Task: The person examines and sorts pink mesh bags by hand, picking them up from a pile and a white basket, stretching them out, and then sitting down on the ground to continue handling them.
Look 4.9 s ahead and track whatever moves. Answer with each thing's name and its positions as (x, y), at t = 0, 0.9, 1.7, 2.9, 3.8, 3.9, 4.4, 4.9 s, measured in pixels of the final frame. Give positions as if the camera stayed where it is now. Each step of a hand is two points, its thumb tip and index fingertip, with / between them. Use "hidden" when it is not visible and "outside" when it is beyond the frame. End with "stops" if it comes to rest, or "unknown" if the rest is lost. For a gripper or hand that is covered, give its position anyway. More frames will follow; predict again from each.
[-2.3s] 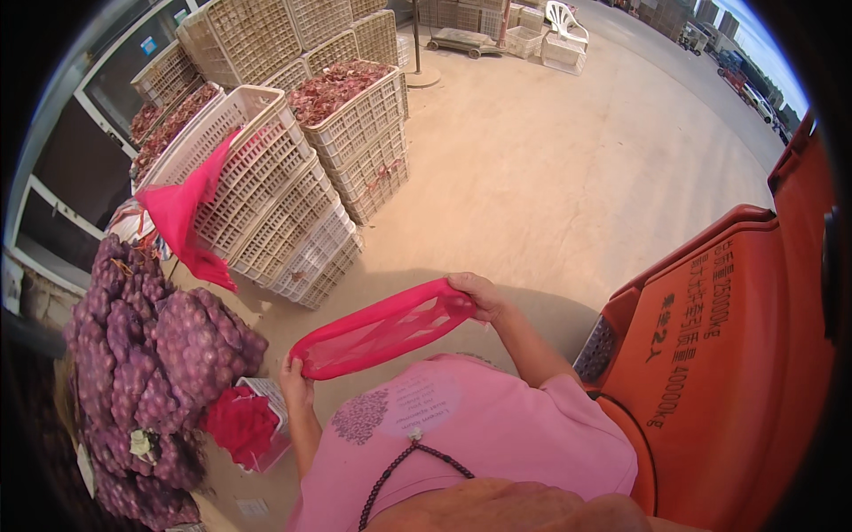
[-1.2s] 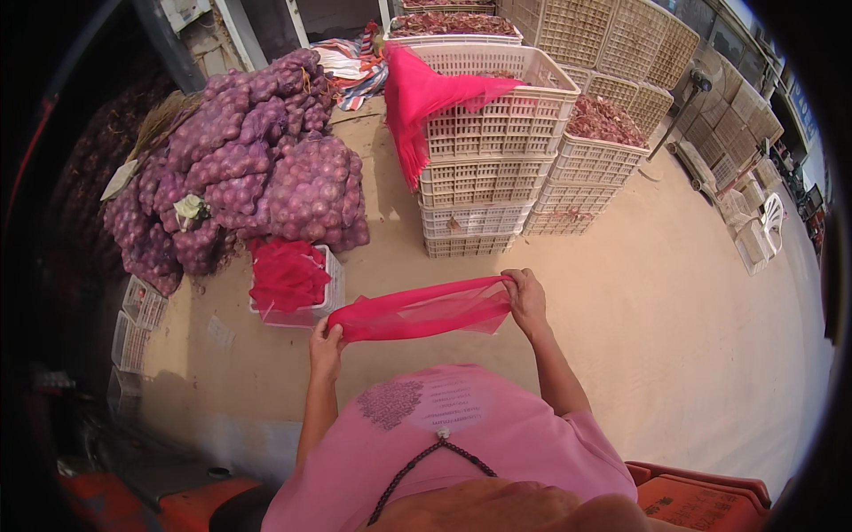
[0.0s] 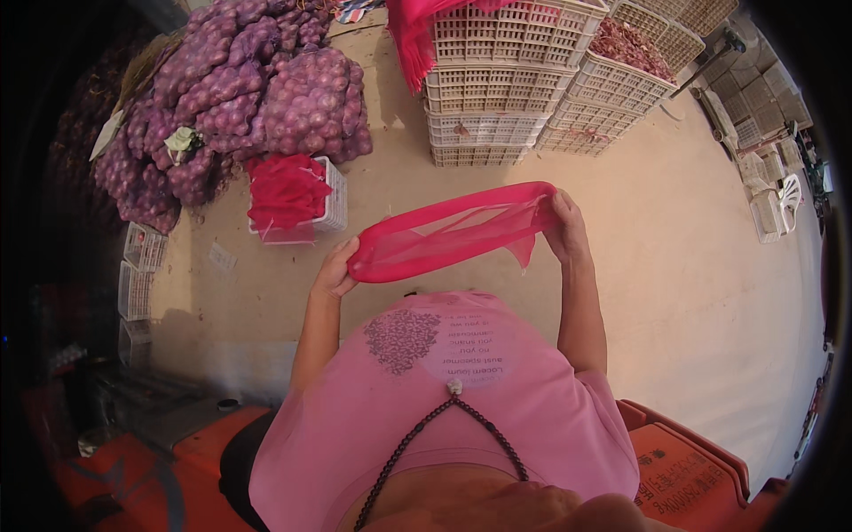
pink mesh bag: (453, 233) (427, 258) (436, 259) (422, 275) (357, 290) (358, 281) (311, 307) (297, 271)
left hand: (351, 238)/(369, 236) (314, 263)/(331, 256) (333, 276)/(353, 278) (333, 280)/(334, 271) (288, 339)/(290, 331) (300, 338)/(309, 333) (254, 351)/(254, 347) (236, 343)/(239, 325)
right hand: (558, 191)/(545, 188) (511, 213)/(498, 214) (520, 191)/(506, 190) (503, 245)/(497, 243) (398, 233)/(393, 224) (382, 198)/(379, 191) (312, 241)/(317, 251) (298, 179)/(299, 191)

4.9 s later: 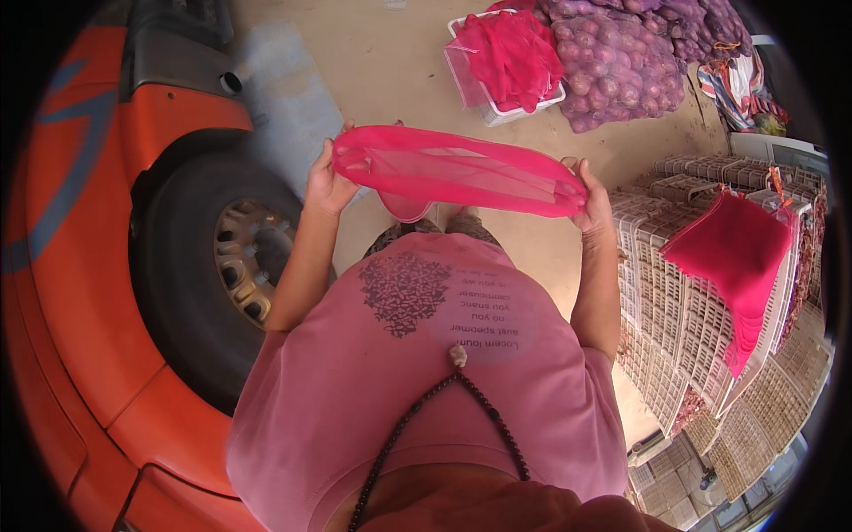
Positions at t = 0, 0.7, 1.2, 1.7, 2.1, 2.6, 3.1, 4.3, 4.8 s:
pink mesh bag: (457, 170) (481, 161) (403, 118) (527, 28) (544, 53) hidden hidden hidden hidden
pink mesh bag with orange drawstring: hidden hidden hidden hidden hidden (735, 254) (645, 168) (337, 193) (365, 173)
left hand: (331, 140)/(358, 127) (386, 162)/(407, 163) (321, 68)/(338, 61) (352, 136)/(362, 133) (351, 153)/(358, 151) (395, 131)/(401, 129) (410, 144)/(408, 131) (426, 172)/(431, 146) (356, 154)/(357, 141)
right hand: (579, 165)/(563, 165) (570, 132)/(562, 126) (477, 177)/(478, 157) (573, 73)/(588, 67) (651, 147)/(660, 143) (715, 250)/(716, 250) (583, 126)/(587, 124) (414, 139)/(404, 142) (433, 151)/(425, 151)

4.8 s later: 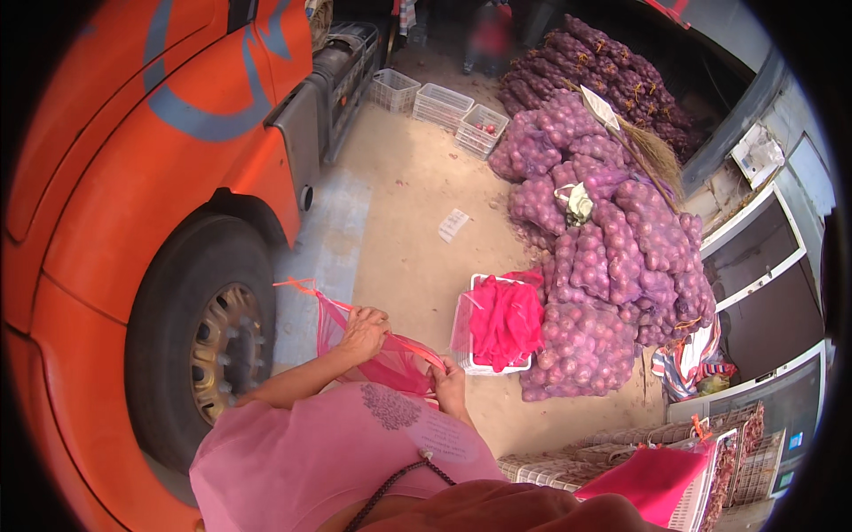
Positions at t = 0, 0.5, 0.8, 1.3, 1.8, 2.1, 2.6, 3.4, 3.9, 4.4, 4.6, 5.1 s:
pink mesh bag with orange drawstring: (379, 352) (392, 365) (387, 352) (424, 386) (455, 422) (419, 425) (331, 390) (361, 467) (383, 465) (393, 476) (382, 469) (392, 480)
left hand: (380, 336)/(387, 327) (324, 309)/(330, 306) (334, 302)/(342, 300) (360, 327)/(376, 344) (387, 378)/(394, 377) (347, 382)/(350, 374) (285, 321)/(289, 312) (295, 427)/(297, 421) (328, 435)/(333, 438) (321, 409)/(322, 405) (314, 407)/(320, 406) (313, 436)/(320, 434)
right hand: (435, 365)/(430, 362) (464, 384)/(460, 379) (476, 383)/(471, 378) (486, 406)/(484, 399) (549, 427)/(551, 421) (515, 437)/(512, 425) (435, 428)/(432, 425) (454, 474)/(456, 466) (488, 478)/(487, 473) (473, 504)/(478, 493) (459, 492)/(462, 485) (477, 491)/(474, 479)

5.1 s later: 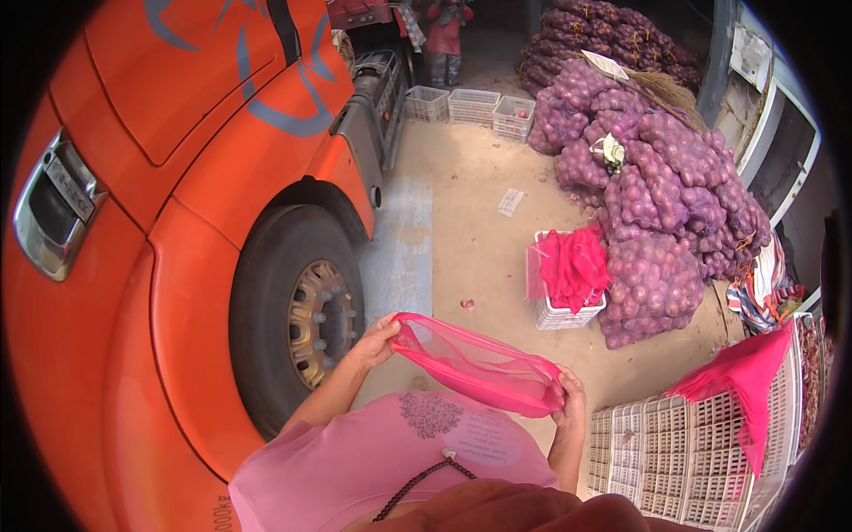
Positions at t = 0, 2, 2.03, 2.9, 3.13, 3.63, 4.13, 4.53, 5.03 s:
pink mesh bag with orange drawstring: (477, 364) (474, 369) (471, 370) (481, 360) (473, 366) (472, 361) (493, 359) (477, 345) (496, 351)
left hand: (402, 323)/(407, 325) (395, 328)/(395, 322) (392, 327)/(393, 322) (415, 311)/(419, 312) (405, 319)/(405, 313) (411, 320)/(418, 315) (410, 320)/(415, 336) (409, 304)/(412, 298) (446, 319)/(455, 320)
right hand: (562, 372)/(557, 363) (559, 386)/(548, 379) (553, 389)/(544, 382) (552, 376)/(544, 377) (538, 385)/(535, 396) (541, 370)/(535, 376) (587, 358)/(584, 351) (538, 380)/(541, 371) (571, 367)/(571, 363)

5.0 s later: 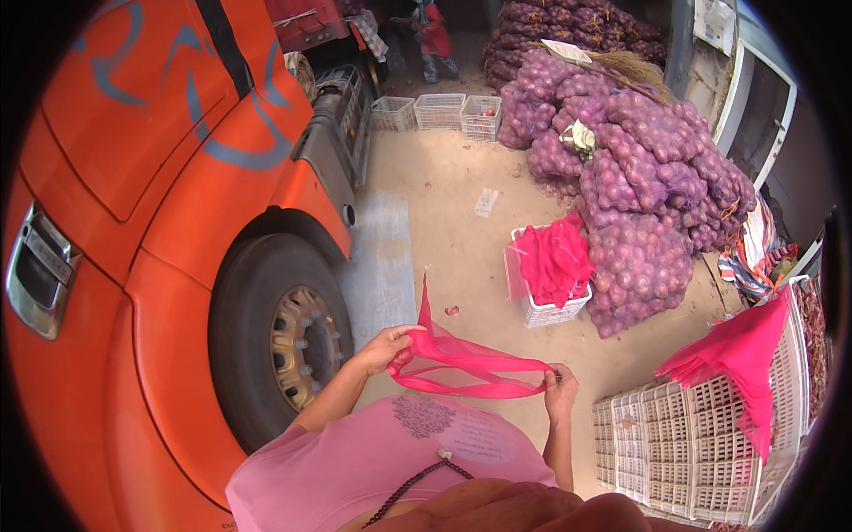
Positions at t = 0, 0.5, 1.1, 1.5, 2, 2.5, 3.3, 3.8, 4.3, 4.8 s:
pink mesh bag with orange drawstring: (466, 363) (438, 345) (412, 281) (376, 230) (417, 165) (415, 154) (449, 129) (492, 120) (492, 121) (485, 116)
left hand: (410, 337)/(421, 337) (364, 305)/(370, 308) (358, 278)/(364, 284) (320, 220)/(333, 220) (358, 169)/(368, 173) (373, 163)/(375, 163) (420, 131)/(423, 130) (456, 123)/(461, 128) (456, 100)/(461, 105) (452, 96)/(454, 100)
right hand: (548, 370)/(549, 366) (506, 359)/(501, 357) (485, 268)/(485, 264) (418, 229)/(418, 238) (461, 153)/(459, 156) (443, 137)/(442, 140) (478, 122)/(478, 126) (529, 114)/(526, 113) (528, 134)/(527, 134) (515, 128)/(514, 130)

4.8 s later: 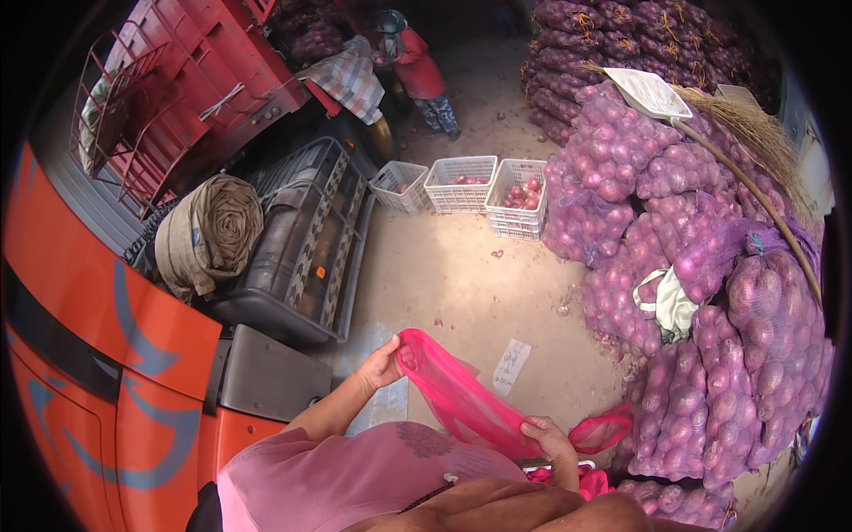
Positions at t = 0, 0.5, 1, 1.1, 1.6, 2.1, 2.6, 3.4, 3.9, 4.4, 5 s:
pink mesh bag with orange drawstring: (466, 399) (439, 387) (404, 389) (396, 392) (439, 410) (437, 411) (389, 407) (356, 443) (357, 526) outside outside
left hand: (403, 334)/(408, 344) (374, 357)/(380, 359) (340, 357)/(349, 357) (342, 360)/(347, 358) (373, 382)/(380, 393) (353, 381)/(362, 401) (338, 372)/(341, 366) (324, 405)/(329, 401) (299, 464)/(305, 476) outside (294, 521)/(302, 522)
right hand: (528, 421)/(525, 425) (522, 384)/(522, 380) (457, 397)/(453, 392) (439, 407)/(439, 392) (516, 384)/(510, 379) (519, 387)/(514, 389) (448, 429)/(445, 427) (399, 454)/(392, 457) outside outside outside

